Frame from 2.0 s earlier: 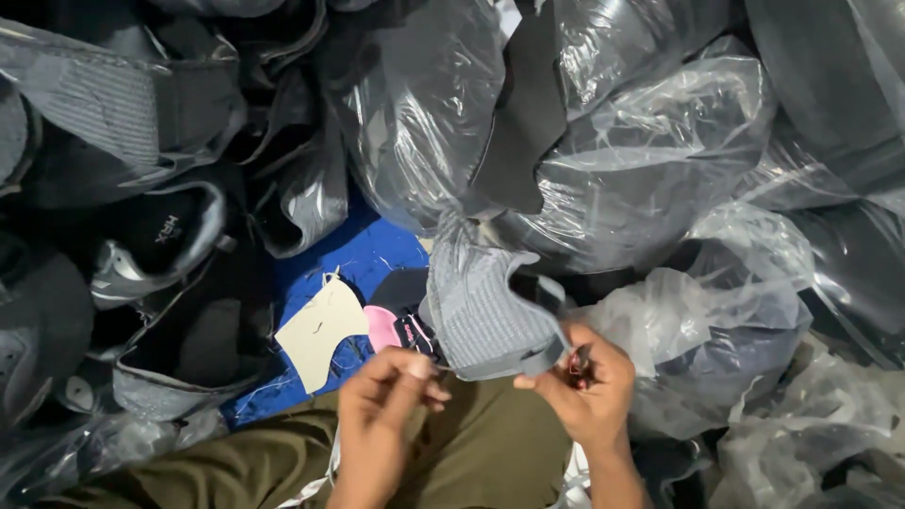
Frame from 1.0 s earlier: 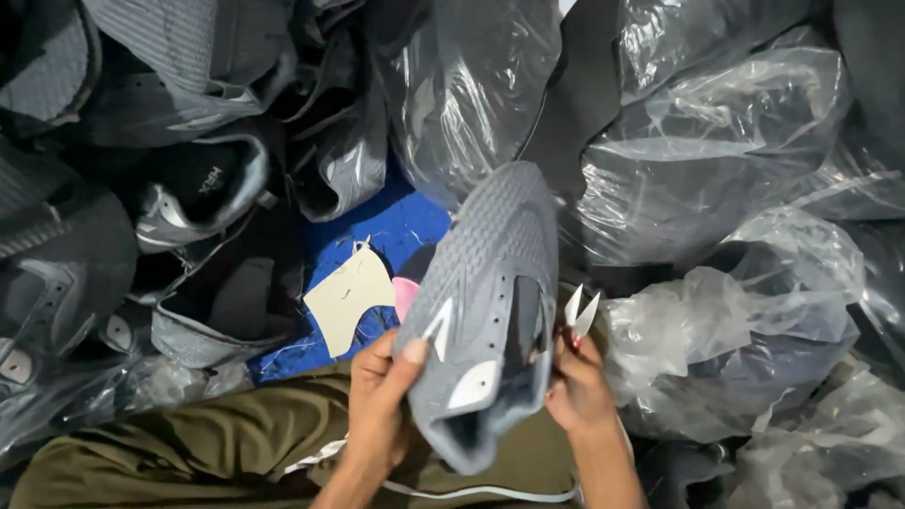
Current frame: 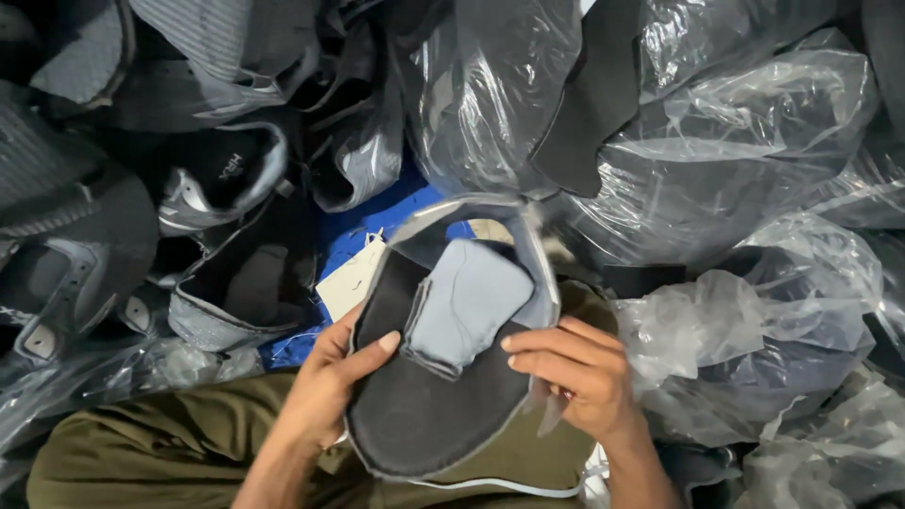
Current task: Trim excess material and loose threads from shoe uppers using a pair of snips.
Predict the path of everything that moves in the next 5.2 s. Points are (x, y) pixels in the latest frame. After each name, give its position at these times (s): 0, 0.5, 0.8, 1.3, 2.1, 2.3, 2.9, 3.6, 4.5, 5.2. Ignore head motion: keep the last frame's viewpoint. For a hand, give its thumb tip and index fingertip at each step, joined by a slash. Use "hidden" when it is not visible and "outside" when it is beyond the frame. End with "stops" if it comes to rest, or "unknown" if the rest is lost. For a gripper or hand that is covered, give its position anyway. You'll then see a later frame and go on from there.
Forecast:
red-handled thread snips: (553, 406) (572, 320) (654, 334) (654, 354) (623, 359) (616, 368) (602, 363) (601, 366) (571, 345) (668, 362)
grey knit shoe upper: (450, 336) (459, 308) (546, 321) (559, 326) (554, 320) (555, 323) (552, 320) (561, 315) (566, 323) (560, 341)
left hand: (393, 339)/(404, 303) (431, 349)/(422, 312) (512, 338)/(499, 293) (582, 369)/(574, 338) (565, 348)/(558, 349) (562, 345)/(556, 348) (563, 346)/(555, 347) (391, 316)/(387, 314) (509, 363)/(502, 355) (517, 350)/(519, 336)
right hand: (535, 374)/(519, 361) (539, 325)/(543, 281) (617, 324)/(639, 294) (620, 338)/(632, 319) (604, 373)/(616, 338) (606, 380)/(625, 353) (602, 378)/(617, 357) (595, 377)/(612, 353) (568, 347)/(584, 325) (615, 351)/(658, 315)

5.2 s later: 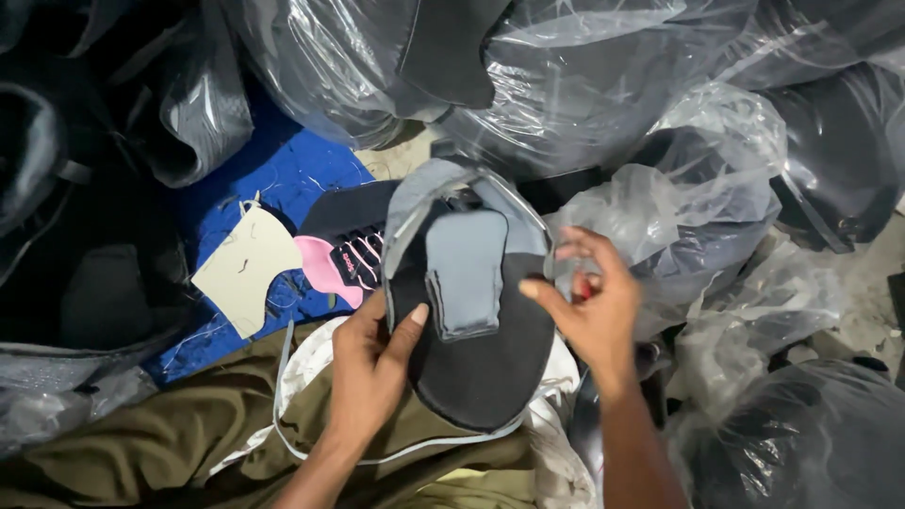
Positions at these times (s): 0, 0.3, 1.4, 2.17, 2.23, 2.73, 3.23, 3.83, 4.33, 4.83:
red-handled thread snips: (583, 284) (578, 256) (477, 217) (419, 220) (430, 217) (429, 161) (387, 154) (363, 181) (372, 196) (375, 190)
grey knit shoe upper: (470, 290) (458, 291) (347, 373) hidden hidden hidden hidden hidden hidden hidden
left hand: (422, 313)/(423, 296) (416, 300)/(414, 279) (166, 507)/(154, 430) unknown
right hand: (530, 285)/(566, 237) (547, 256)/(549, 259) (448, 221)/(433, 237) (400, 218)/(387, 233) (406, 216)/(393, 231) (402, 172)/(403, 175) (355, 167)/(366, 172) (342, 194)/(355, 192) (348, 211)/(353, 211) (361, 206)/(369, 207)

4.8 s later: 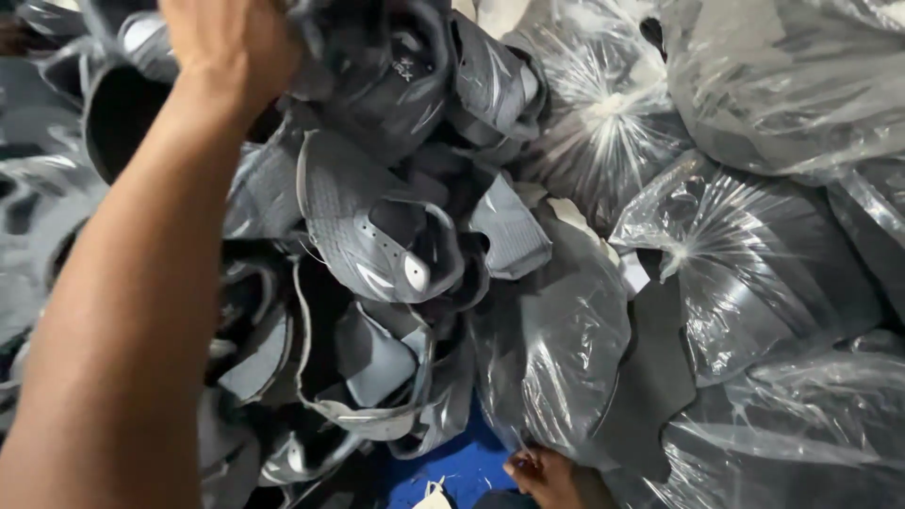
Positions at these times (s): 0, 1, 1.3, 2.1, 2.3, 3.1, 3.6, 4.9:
red-handled thread snips: (523, 458) (531, 444) (526, 462) (532, 477) (542, 463) (531, 445) (543, 470) (542, 450)
bunch of grey shoe uppers: hidden (199, 177) (199, 177) (199, 177) (197, 166) outside outside outside
right hand: (509, 469)/(514, 471) (510, 464)/(519, 464) (508, 475)/(510, 470) (516, 494)/(522, 489) (529, 473)/(530, 472) (520, 462)/(525, 459) (525, 484)/(533, 472) (527, 465)/(531, 463)

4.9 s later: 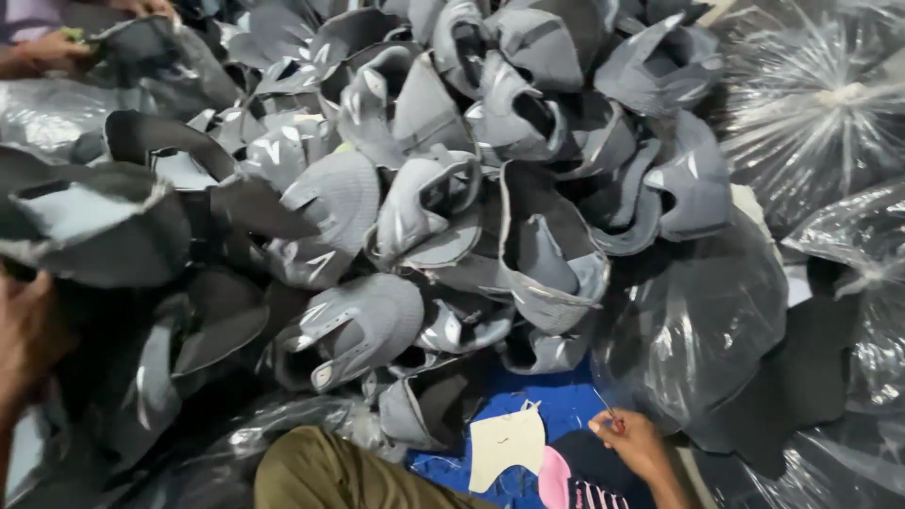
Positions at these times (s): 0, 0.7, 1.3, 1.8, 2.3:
red-handled thread snips: (612, 418) (615, 417) (622, 415) (615, 400) (601, 405)
bunch of grey shoe uppers: (85, 233) outside outside outside hidden
grey knit shoe upper: (314, 219) (314, 219) (317, 229) (284, 214) (9, 254)
left hand: (48, 313)/(46, 281) (335, 232)/(329, 156) (347, 226)/(348, 162) (274, 237)/(268, 181) outside

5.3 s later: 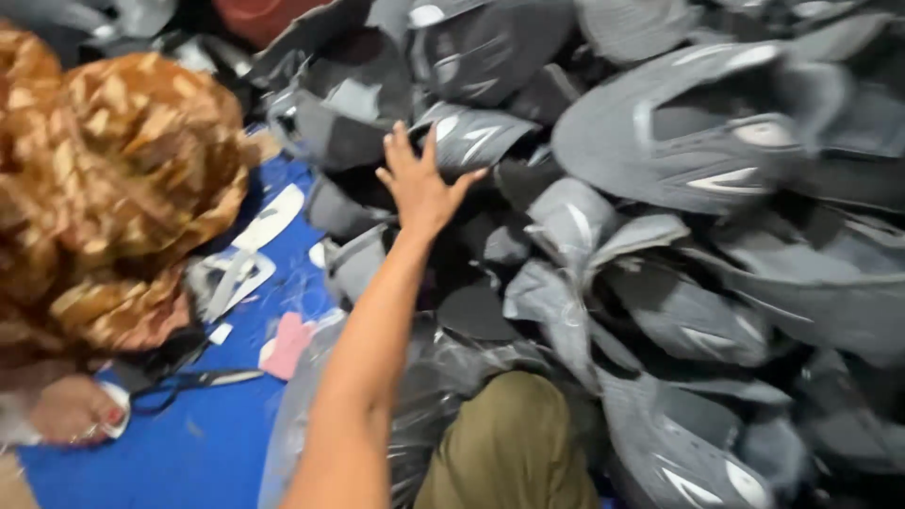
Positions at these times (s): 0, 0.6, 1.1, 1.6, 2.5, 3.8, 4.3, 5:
grey knit shoe upper: hidden hidden (767, 472) (790, 405) (707, 480) outside outside outside
left hand: (480, 177)/(430, 126) (429, 204)/(422, 194) (707, 474)/(722, 393) (775, 446)/(753, 371) (677, 490)/(717, 443) outside/(649, 465) outside/(656, 473) outside/(656, 471)

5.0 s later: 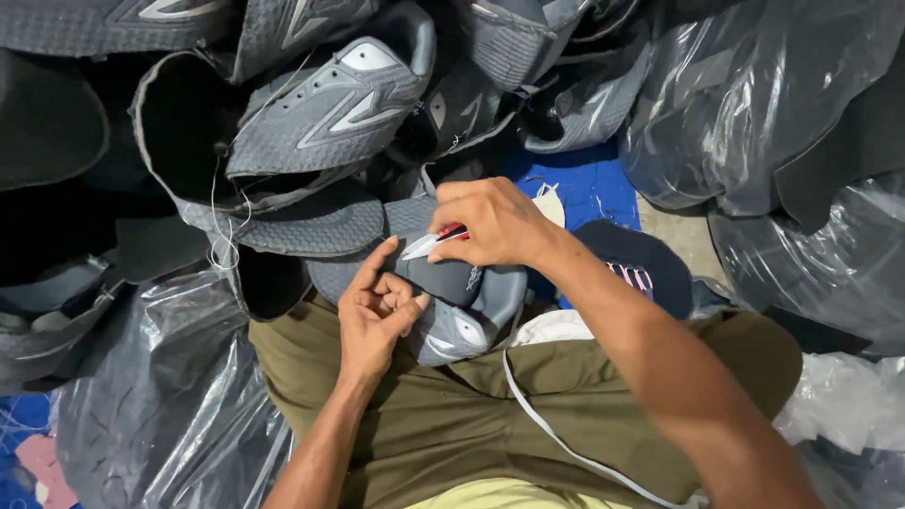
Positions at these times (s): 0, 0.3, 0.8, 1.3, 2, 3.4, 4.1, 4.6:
red-handled thread snips: (436, 240) (452, 231) (471, 286) (518, 354) (611, 308) (522, 318) (456, 272) (463, 277)
grey knit shoe upper: (424, 280) (414, 270) (424, 272) (458, 269) (430, 293) (445, 307) (427, 299) (423, 297)
left hand: (424, 301)/(395, 242) (370, 312)/(339, 276) (369, 278)/(340, 242) (387, 280)/(350, 268) (484, 390)/(500, 358) (428, 330)/(434, 291) (423, 318)/(412, 275) (424, 325)/(416, 277)
right hand: (434, 258)/(443, 231) (448, 256)/(457, 225) (451, 311)/(462, 269) (498, 362)/(496, 330) (562, 308)/(567, 294) (489, 330)/(520, 315) (455, 290)/(464, 260) (455, 294)/(465, 263)

